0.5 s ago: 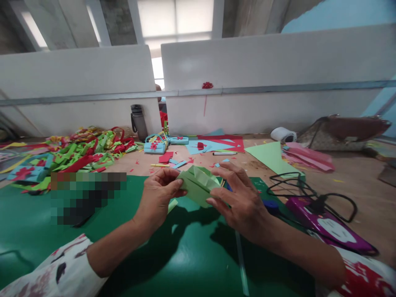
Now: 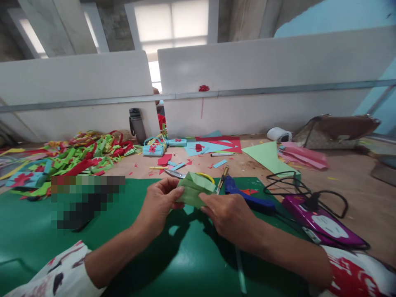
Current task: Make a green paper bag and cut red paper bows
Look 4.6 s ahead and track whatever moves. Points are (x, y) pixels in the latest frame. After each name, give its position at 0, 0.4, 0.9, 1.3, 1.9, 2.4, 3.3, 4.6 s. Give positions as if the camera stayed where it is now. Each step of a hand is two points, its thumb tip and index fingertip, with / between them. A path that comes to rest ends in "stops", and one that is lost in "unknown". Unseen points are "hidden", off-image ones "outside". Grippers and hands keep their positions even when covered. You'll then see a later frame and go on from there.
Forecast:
light green paper bag with handle: (196, 189) (197, 182) (199, 186) (198, 187) (198, 191) (191, 202) (187, 204) (187, 207)
left hand: (188, 186)/(183, 186) (190, 194)/(184, 193) (193, 199)/(189, 201) (190, 211)/(198, 187) (191, 214)/(205, 204) (180, 211)/(175, 224) (178, 224)/(177, 225) (173, 227)/(174, 230)
right hand: (203, 207)/(199, 201) (208, 191)/(200, 180) (202, 195)/(202, 197) (201, 205)/(200, 212) (197, 211)/(199, 225) (190, 227)/(196, 234) (195, 225)/(197, 231) (200, 222)/(199, 233)

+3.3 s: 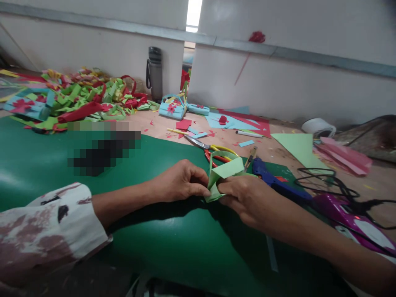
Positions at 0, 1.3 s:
right hand: (227, 200)/(232, 208) (235, 200)/(235, 211)

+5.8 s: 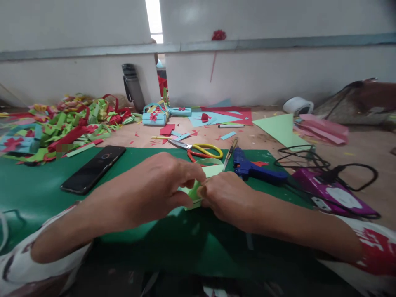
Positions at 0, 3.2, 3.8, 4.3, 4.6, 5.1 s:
light green paper bag with handle: (200, 185) (215, 199) (215, 197) (218, 199) (217, 196) (207, 181)
right hand: (210, 199)/(211, 207) (250, 205)/(246, 215) (251, 204)/(245, 215) (253, 196)/(247, 212) (250, 194)/(245, 212) (234, 186)/(225, 187)

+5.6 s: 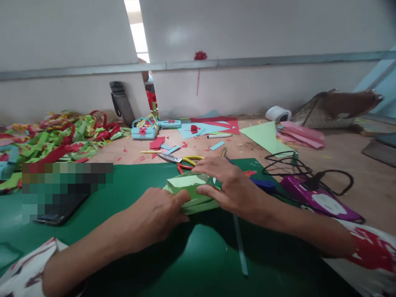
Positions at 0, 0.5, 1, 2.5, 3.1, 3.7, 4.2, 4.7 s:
left hand: (182, 214)/(183, 210) (187, 204)/(187, 209) (184, 200)/(184, 207) (175, 200)/(179, 203) (177, 197)/(178, 204) (177, 196)/(181, 201) (178, 193)/(179, 199) (180, 192)/(180, 199)
right hand: (198, 186)/(191, 173) (205, 187)/(193, 173) (203, 183)/(195, 179) (206, 184)/(198, 185) (206, 179)/(201, 182) (206, 182)/(200, 182) (204, 186)/(198, 189) (205, 193)/(197, 198)

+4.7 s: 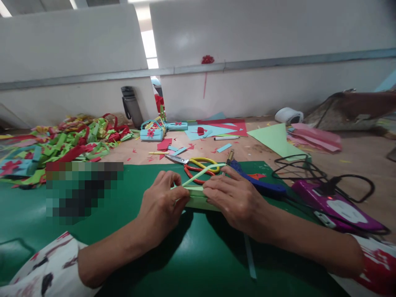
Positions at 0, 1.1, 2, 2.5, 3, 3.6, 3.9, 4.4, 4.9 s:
light green paper bag with handle: (198, 196) (203, 197) (208, 198) (207, 198) (206, 198) (206, 197) (202, 195) (196, 197) (195, 198)
left hand: (187, 193)/(187, 199) (194, 196)/(202, 193) (191, 194)/(196, 193) (190, 196)/(195, 194) (192, 196)/(199, 189) (197, 196)/(197, 200) (191, 196)/(198, 189) (185, 209)/(195, 184) (184, 214)/(195, 186)
right hand: (212, 194)/(204, 199) (221, 226)/(204, 216) (231, 196)/(221, 164) (226, 192)/(216, 180) (224, 195)/(213, 170) (221, 193)/(216, 159) (223, 210)/(215, 204) (208, 211)/(199, 200) (215, 207)/(200, 198)

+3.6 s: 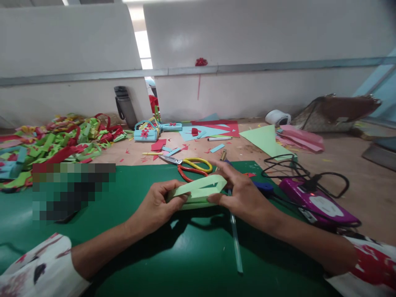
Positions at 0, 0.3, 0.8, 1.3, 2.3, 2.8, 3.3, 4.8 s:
light green paper bag with handle: (198, 196) (194, 194) (188, 196) (186, 197) (184, 199) (184, 200) (193, 197) (194, 202)
left hand: (189, 195)/(189, 199) (183, 195)/(190, 188) (176, 208)/(187, 183) (176, 213)/(187, 186) (179, 195)/(182, 191) (179, 183)/(190, 194) (177, 177)/(181, 196) (194, 180)/(192, 196)
right hand: (212, 192)/(208, 159) (213, 207)/(205, 202) (200, 210)/(191, 199) (206, 205)/(192, 197) (205, 203)/(190, 194) (208, 207)/(198, 203) (209, 167)/(202, 177) (187, 183)/(192, 195)

